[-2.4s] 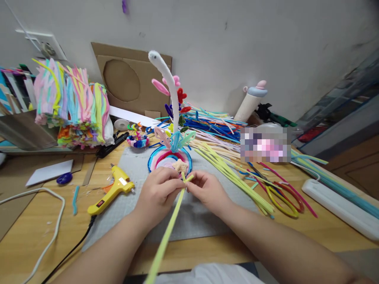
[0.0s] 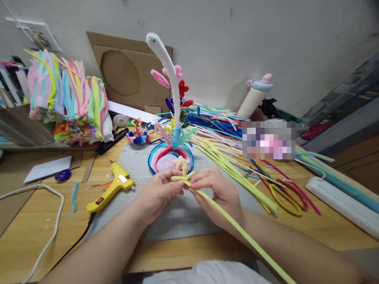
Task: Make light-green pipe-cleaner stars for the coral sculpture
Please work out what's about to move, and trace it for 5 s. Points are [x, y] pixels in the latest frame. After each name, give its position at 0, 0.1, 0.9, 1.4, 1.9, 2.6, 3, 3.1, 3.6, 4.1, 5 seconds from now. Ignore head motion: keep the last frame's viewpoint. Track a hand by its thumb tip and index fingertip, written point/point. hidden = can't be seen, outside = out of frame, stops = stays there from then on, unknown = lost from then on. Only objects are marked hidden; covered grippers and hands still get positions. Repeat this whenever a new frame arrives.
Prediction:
light-green pipe-cleaner star: [186, 179] [186, 179] [183, 178] [184, 181] [185, 182] [184, 181] [188, 194] [191, 197] [188, 192] [183, 180] [182, 179]
left hand: [187, 182]/[185, 176] [188, 183]/[188, 176] [185, 179]/[186, 177] [187, 181]/[189, 178] [186, 186]/[187, 186] [186, 184]/[186, 183] [193, 199]/[190, 195] [194, 201]/[192, 197] [193, 196]/[186, 198] [188, 183]/[182, 186] [187, 182]/[184, 183]
right hand: [193, 191]/[190, 190] [192, 190]/[190, 189] [194, 180]/[193, 180] [193, 178]/[193, 178] [191, 177]/[192, 177] [193, 182]/[187, 179] [196, 186]/[188, 189] [196, 187]/[187, 189] [195, 183]/[188, 188] [194, 184]/[185, 184] [191, 186]/[185, 186]

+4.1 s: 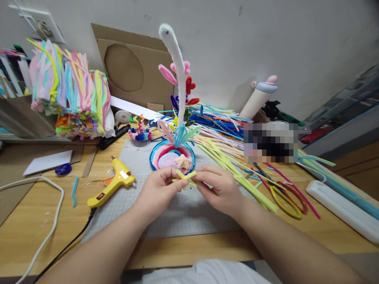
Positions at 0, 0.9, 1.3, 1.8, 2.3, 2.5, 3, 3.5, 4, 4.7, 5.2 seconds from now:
light-green pipe-cleaner star: [186, 178] [185, 178] [183, 178] [193, 192] [189, 182] [190, 182] [189, 184] [189, 181] [184, 176] [187, 179] [186, 182]
left hand: [192, 181]/[185, 184] [190, 180]/[187, 181] [183, 182]/[184, 181] [193, 196]/[193, 198] [194, 186]/[189, 187] [195, 186]/[188, 188] [194, 187]/[189, 188] [190, 185]/[188, 187] [190, 180]/[186, 181] [192, 183]/[188, 181] [191, 184]/[187, 185]
right hand: [197, 182]/[188, 183] [193, 185]/[187, 184] [193, 187]/[188, 189] [196, 186]/[193, 186] [197, 180]/[190, 181] [195, 180]/[190, 183] [193, 184]/[195, 187] [190, 182]/[192, 186] [191, 180]/[191, 179] [189, 181]/[190, 180] [190, 179]/[192, 184]

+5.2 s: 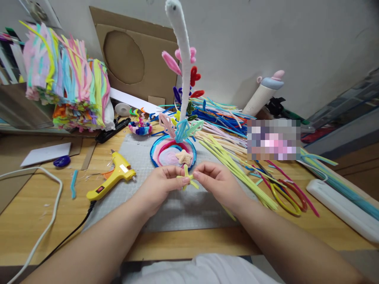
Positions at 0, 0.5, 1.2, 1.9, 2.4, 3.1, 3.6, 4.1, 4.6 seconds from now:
left hand: [193, 179]/[188, 181] [191, 174]/[182, 174] [189, 173]/[183, 172] [192, 175]/[187, 174] [192, 174]/[188, 174] [186, 180]/[194, 179] [187, 181]/[191, 183] [189, 182]/[188, 191] [189, 174]/[188, 173]
right hand: [192, 174]/[194, 179] [194, 179]/[192, 180] [196, 178]/[194, 179] [192, 173]/[191, 175] [191, 175]/[194, 174] [193, 181]/[199, 180] [191, 181]/[197, 184] [191, 182]/[197, 185] [191, 175]/[198, 180]

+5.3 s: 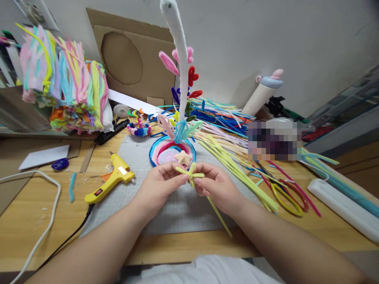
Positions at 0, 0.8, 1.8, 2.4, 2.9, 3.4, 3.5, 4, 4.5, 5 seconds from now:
light-green pipe-cleaner star: [190, 174] [188, 177] [190, 180] [191, 184] [193, 198] [190, 184] [190, 180] [188, 174] [185, 171] [194, 193]
left hand: [192, 176]/[189, 177] [190, 174]/[190, 176] [195, 182]/[189, 176] [197, 191]/[188, 182] [194, 204]/[191, 196] [194, 188]/[189, 184] [193, 185]/[187, 181] [193, 178]/[189, 174] [190, 174]/[184, 173] [198, 194]/[193, 196]
right hand: [194, 180]/[192, 175] [190, 176]/[192, 182] [191, 179]/[193, 180] [195, 185]/[192, 185] [200, 194]/[195, 195] [196, 193]/[196, 190] [194, 191]/[197, 189] [191, 179]/[195, 180] [195, 186]/[189, 184] [199, 187]/[198, 191]

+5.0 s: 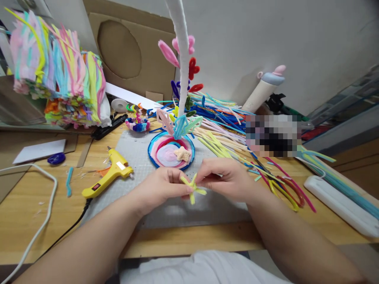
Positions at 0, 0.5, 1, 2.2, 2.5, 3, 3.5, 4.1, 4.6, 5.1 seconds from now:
light-green pipe-cleaner star: [193, 188] [190, 187] [189, 178] [185, 170] [183, 167] [184, 169] [186, 171] [189, 182] [187, 180] [187, 174]
left hand: [197, 190]/[192, 191] [192, 189]/[192, 191] [194, 183]/[185, 182] [191, 173]/[189, 171] [188, 169]/[183, 174] [188, 171]/[184, 172] [189, 176]/[185, 177] [192, 185]/[188, 184] [193, 185]/[185, 184] [194, 178]/[187, 176]
right hand: [198, 182]/[196, 186] [203, 190]/[190, 189] [196, 183]/[190, 184] [194, 173]/[190, 175] [195, 172]/[196, 172] [193, 182]/[187, 180] [193, 177]/[188, 178] [189, 178]/[194, 174] [193, 181]/[187, 182] [191, 178]/[190, 176]

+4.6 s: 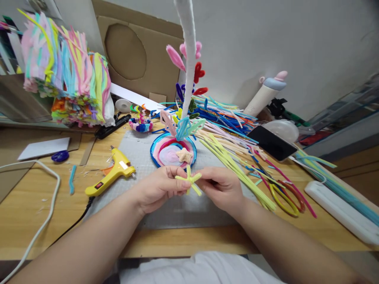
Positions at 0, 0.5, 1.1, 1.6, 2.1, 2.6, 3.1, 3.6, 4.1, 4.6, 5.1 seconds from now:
light-green pipe-cleaner star: [190, 181] [190, 175] [189, 177] [204, 186] [190, 174] [188, 174] [188, 171] [185, 169] [191, 181] [194, 190] [195, 192]
left hand: [196, 185]/[188, 184] [197, 179]/[189, 177] [195, 181]/[185, 179] [209, 201]/[203, 189] [195, 172]/[188, 174] [196, 176]/[188, 176] [193, 173]/[187, 175] [191, 169]/[186, 172] [198, 183]/[191, 185] [195, 191]/[195, 193] [195, 193]/[195, 194]
right hand: [195, 182]/[189, 183] [193, 179]/[193, 177] [188, 177]/[191, 180] [206, 185]/[206, 188] [190, 173]/[192, 177] [191, 171]/[192, 175] [196, 170]/[197, 173] [192, 184]/[190, 189] [196, 180]/[196, 182] [208, 189]/[200, 192] [204, 193]/[198, 193]

